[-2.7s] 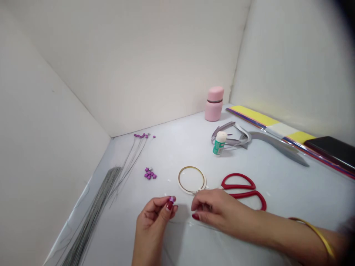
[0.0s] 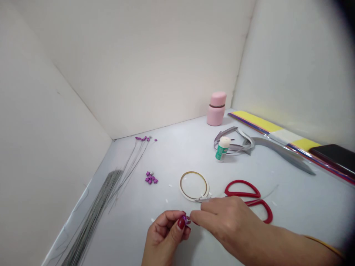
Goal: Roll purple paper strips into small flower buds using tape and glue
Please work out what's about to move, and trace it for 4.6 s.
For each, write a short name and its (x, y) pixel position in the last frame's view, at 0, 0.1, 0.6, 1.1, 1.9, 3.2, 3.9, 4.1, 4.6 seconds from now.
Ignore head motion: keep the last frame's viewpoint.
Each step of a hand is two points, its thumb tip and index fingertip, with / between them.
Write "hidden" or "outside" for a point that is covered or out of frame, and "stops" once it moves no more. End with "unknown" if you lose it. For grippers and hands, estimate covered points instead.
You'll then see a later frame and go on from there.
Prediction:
right hand: (209, 221)/(205, 231) (209, 221)/(205, 231) (207, 219)/(205, 231) (210, 225)/(206, 232) (215, 229)/(204, 235) (218, 229)/(206, 236) (218, 229)/(205, 234) (219, 230)/(206, 236) (221, 231)/(206, 237)

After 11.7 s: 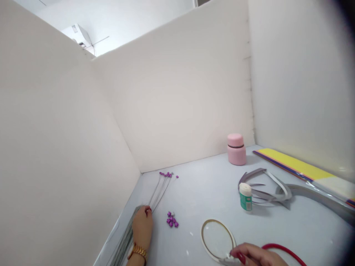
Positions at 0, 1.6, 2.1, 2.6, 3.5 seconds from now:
green and white glue stick: (246, 198) (230, 242) (128, 187) (130, 191) (130, 191)
thin white tape roll: (218, 240) (218, 240) (218, 240) (218, 240) outside
red-handled scissors: (266, 253) (266, 253) (266, 253) (255, 263) outside

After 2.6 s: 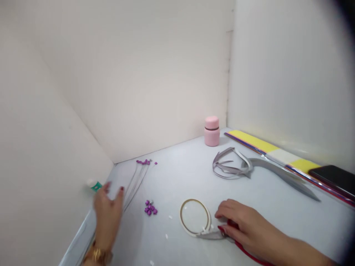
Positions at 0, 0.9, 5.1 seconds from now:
thin white tape roll: (195, 217) (168, 263) hidden
red-handled scissors: (229, 233) (272, 260) (278, 217)
left hand: (134, 194)/(128, 185) outside unknown
right hand: (226, 224)/(220, 224) outside/(259, 253) unknown

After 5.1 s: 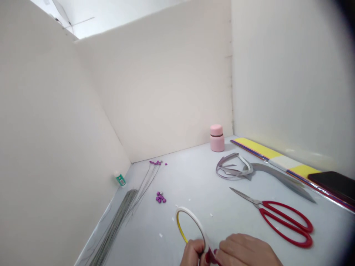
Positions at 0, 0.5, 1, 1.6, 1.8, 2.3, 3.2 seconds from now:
thin white tape roll: hidden hidden (191, 230) (184, 232) (178, 234) (121, 247) (132, 243)

